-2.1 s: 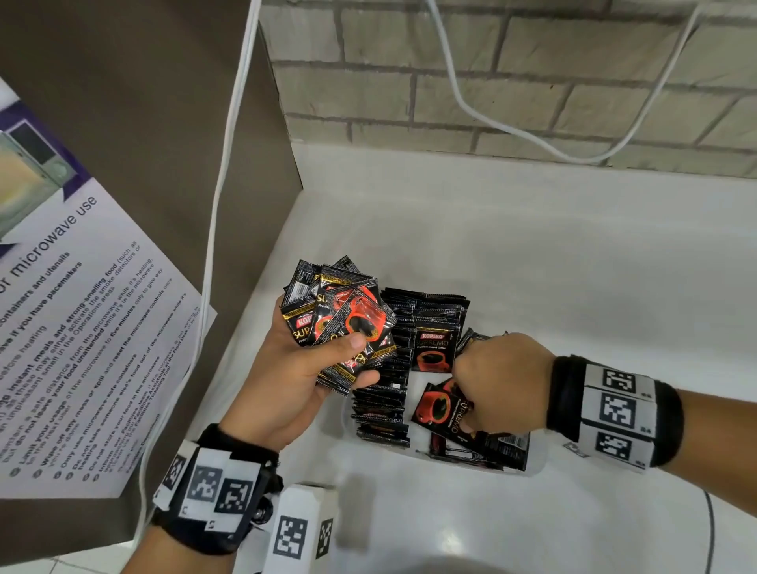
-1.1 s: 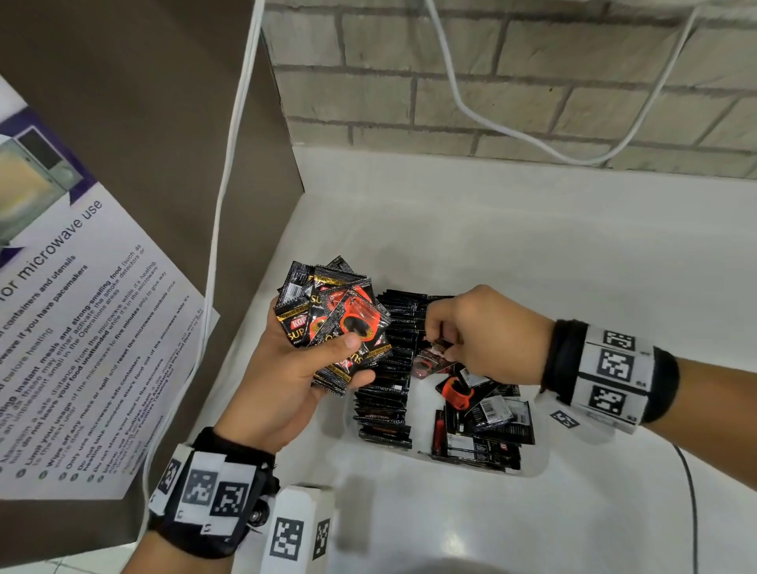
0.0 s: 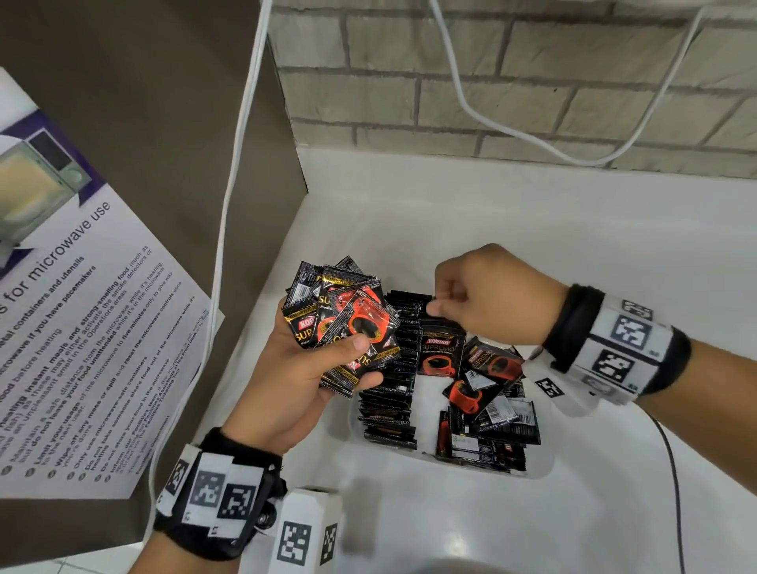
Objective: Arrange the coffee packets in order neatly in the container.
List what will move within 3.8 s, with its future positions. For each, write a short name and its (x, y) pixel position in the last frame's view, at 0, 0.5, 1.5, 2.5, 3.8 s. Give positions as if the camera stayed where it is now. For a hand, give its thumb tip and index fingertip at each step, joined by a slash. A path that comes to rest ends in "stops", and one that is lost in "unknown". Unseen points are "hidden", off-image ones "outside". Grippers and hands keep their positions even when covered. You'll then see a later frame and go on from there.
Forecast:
bunch of black coffee packets: (341, 323) (377, 316) (374, 313) (346, 319) (362, 321)
black and red coffee packet: (360, 323) (404, 341) (420, 299) (445, 356) (439, 359)
black and red coffee packet: hidden hidden hidden (351, 308) (439, 300)
left hand: (369, 346)/(346, 296) (407, 308)/(392, 289) (423, 333)/(395, 291) (377, 329)/(360, 291) (389, 318)/(390, 295)
right hand: (425, 308)/(446, 309) (428, 345)/(430, 304) (431, 319)/(446, 326) (459, 349)/(465, 342) (458, 317)/(463, 304)

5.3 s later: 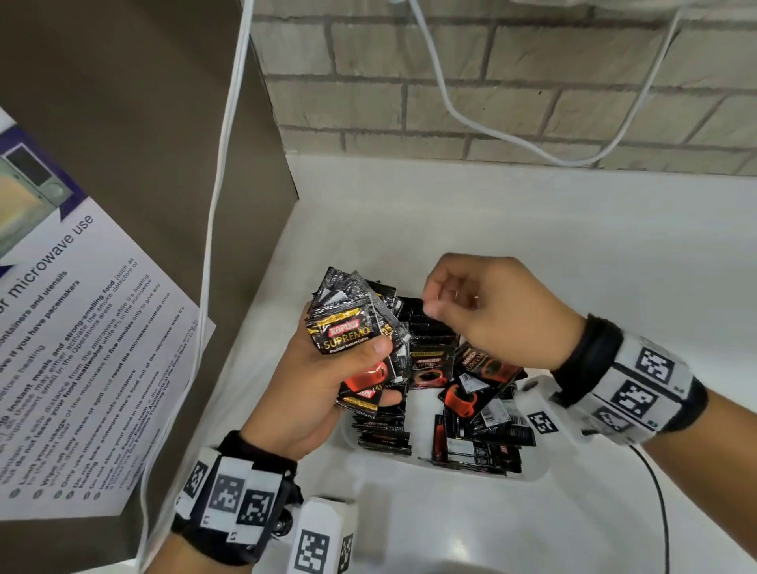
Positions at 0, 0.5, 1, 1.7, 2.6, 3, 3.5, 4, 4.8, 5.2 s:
bunch of black coffee packets: (357, 335) (367, 344) (360, 331) (345, 330) (346, 330) (355, 331) (373, 336) (358, 327) (342, 324) (341, 325)
black and red coffee packet: (351, 347) (408, 357) (444, 343) (431, 375) (430, 374) (428, 373) hidden hidden hidden hidden
black and red coffee packet: hidden hidden (380, 332) (364, 332) (365, 332) (379, 331) (412, 315) (422, 346) (435, 371) (433, 377)
black and red coffee packet: hidden hidden hidden hidden hidden hidden hidden (357, 343) (339, 342) (339, 341)
left hand: (389, 344)/(374, 311) (383, 319)/(387, 307) (373, 325)/(360, 292) (352, 327)/(340, 296) (352, 326)/(341, 296) (370, 325)/(355, 294) (392, 342)/(397, 315) (402, 347)/(379, 306) (372, 343)/(353, 298) (371, 344)/(353, 299)
right hand: (428, 308)/(429, 302) (414, 338)/(407, 308) (440, 317)/(435, 298) (444, 366)/(453, 359) (441, 353)/(449, 344) (404, 325)/(410, 311) (438, 305)/(426, 285) (454, 326)/(423, 312) (450, 361)/(452, 352) (443, 368)/(441, 363)

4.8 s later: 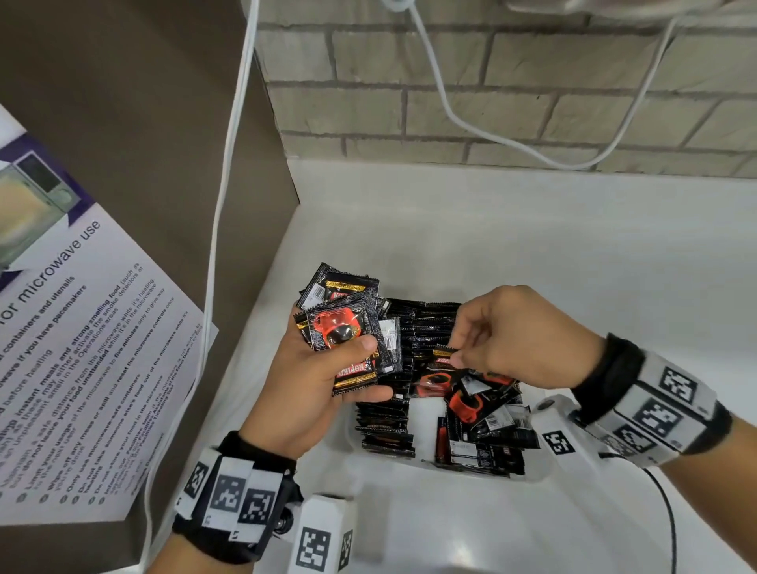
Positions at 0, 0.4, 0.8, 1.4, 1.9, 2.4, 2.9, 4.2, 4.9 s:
bunch of black coffee packets: (345, 327) (345, 328) (345, 327) (361, 332) (357, 323) (355, 324) (331, 322) (339, 332) (370, 330)
black and red coffee packet: (343, 344) (342, 344) (343, 344) (419, 355) (415, 333) (417, 345) (445, 381) (421, 396) hidden
black and red coffee packet: hidden hidden hidden hidden (360, 343) (356, 343) (325, 337) (329, 348) (413, 364)
left hand: (376, 346)/(356, 301) (375, 346)/(356, 302) (376, 347)/(358, 303) (381, 323)/(374, 302) (408, 355)/(390, 304) (405, 360)/(375, 307) (368, 359)/(337, 306) (372, 366)/(350, 310) (423, 386)/(391, 318)
right hand: (453, 363)/(455, 354) (446, 370)/(444, 365) (433, 366)/(441, 353) (430, 349)/(422, 315) (432, 335)/(447, 343) (417, 351)/(433, 341) (455, 360)/(462, 355) (427, 402)/(414, 400) (410, 323)/(427, 318)

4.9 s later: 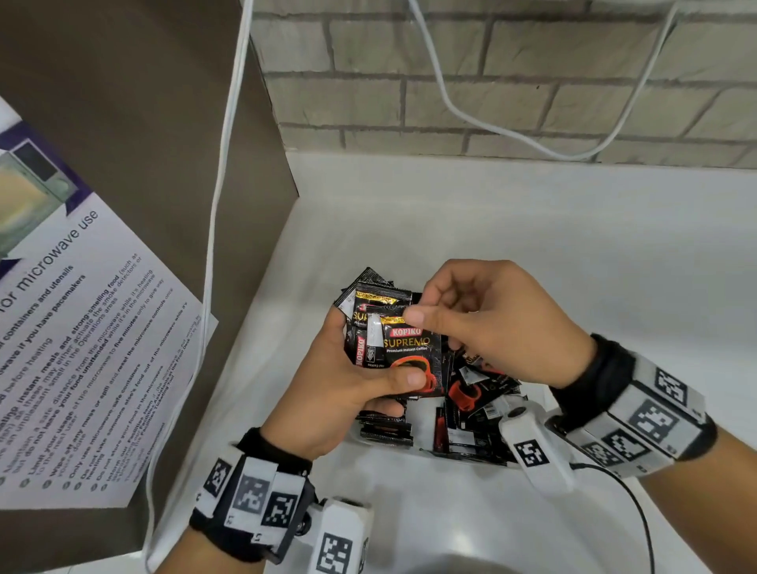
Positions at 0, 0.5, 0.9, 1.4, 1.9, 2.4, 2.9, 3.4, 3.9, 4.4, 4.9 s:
bunch of black coffee packets: (368, 320) (343, 323) (339, 325) (339, 323) (355, 315) (371, 328) (361, 319) (332, 317) (340, 321) (345, 322) (352, 314)
black and red coffee packet: (410, 353) (442, 353) (427, 381) (427, 383) (427, 392) (427, 392) (427, 392) hidden hidden hidden hidden
black and red coffee packet: hidden (364, 336) (362, 337) (362, 336) (400, 350) (414, 298) (414, 336) (444, 368) (424, 389) stops
black and red coffee packet: hidden hidden hidden hidden hidden (394, 349) (375, 345) (357, 341) (363, 347) (365, 347) (407, 332)
black and red coffee packet: hidden hidden hidden hidden hidden hidden (359, 323) (320, 315) (329, 320) (335, 321) (350, 323)
left hand: (421, 375)/(389, 308) (364, 334)/(345, 297) (359, 335)/(342, 300) (360, 334)/(342, 298) (405, 348)/(369, 303) (378, 315)/(384, 302) (404, 365)/(377, 304) (356, 332)/(334, 293) (364, 340)/(343, 297) (355, 348)/(348, 299) (373, 319)/(368, 301)
right hand: (407, 312)/(424, 308) (448, 322)/(455, 321) (436, 374)/(442, 369) (440, 367)/(449, 363) (402, 335)/(413, 314) (424, 318)/(421, 303) (429, 287)/(433, 277) (448, 347)/(453, 350) (438, 389)/(451, 379) (429, 379)/(421, 359) (427, 340)/(427, 319)

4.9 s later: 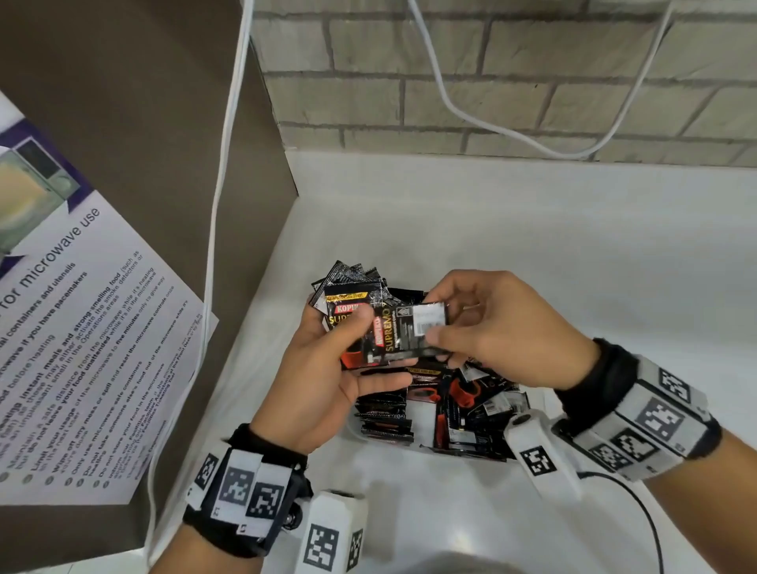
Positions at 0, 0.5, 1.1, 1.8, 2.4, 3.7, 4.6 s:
bunch of black coffee packets: (352, 311) (364, 323) (360, 320) (341, 323) (344, 323) (366, 327) (354, 325)
black and red coffee packet: (407, 329) (402, 305) (427, 329) (422, 391) (425, 391) hidden hidden
black and red coffee packet: (350, 320) (367, 336) (359, 336) (330, 334) (334, 334) (423, 342) (430, 392)
black and red coffee packet: hidden hidden hidden hidden hidden (387, 315) (366, 333)
left hand: (373, 316)/(368, 298) (383, 319)/(383, 297) (393, 345)/(371, 296) (360, 332)/(347, 295) (363, 333)/(351, 298) (379, 319)/(382, 296) (357, 326)/(354, 299)
right hand: (427, 337)/(426, 316) (411, 343)/(393, 319) (442, 303)/(444, 304) (431, 389)/(446, 380) (441, 364)/(454, 369) (417, 321)/(413, 299) (447, 388)/(448, 385)

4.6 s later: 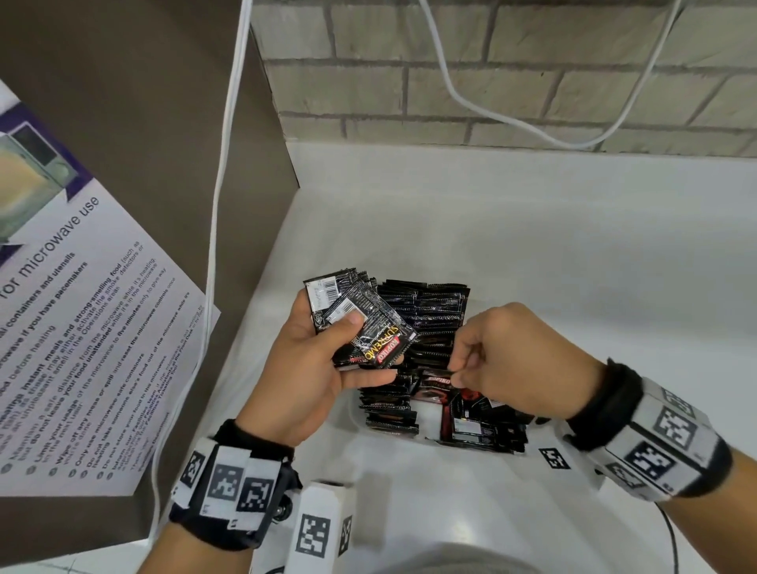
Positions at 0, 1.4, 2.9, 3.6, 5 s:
bunch of black coffee packets: (357, 317) (373, 313) (354, 317) (357, 318) (381, 318)
black and red coffee packet: (370, 325) (426, 333) (431, 404) stops
black and red coffee packet: (328, 296) (369, 310) (347, 316) (351, 316) (428, 323)
left hand: (361, 318)/(357, 291) (415, 351)/(395, 297) (364, 331)/(359, 293) (361, 343)/(361, 295) (414, 363)/(402, 298)
right hand: (451, 380)/(453, 378) (468, 321)/(431, 325) (445, 388)/(454, 389) (431, 388)/(458, 379) (448, 284)/(446, 254)

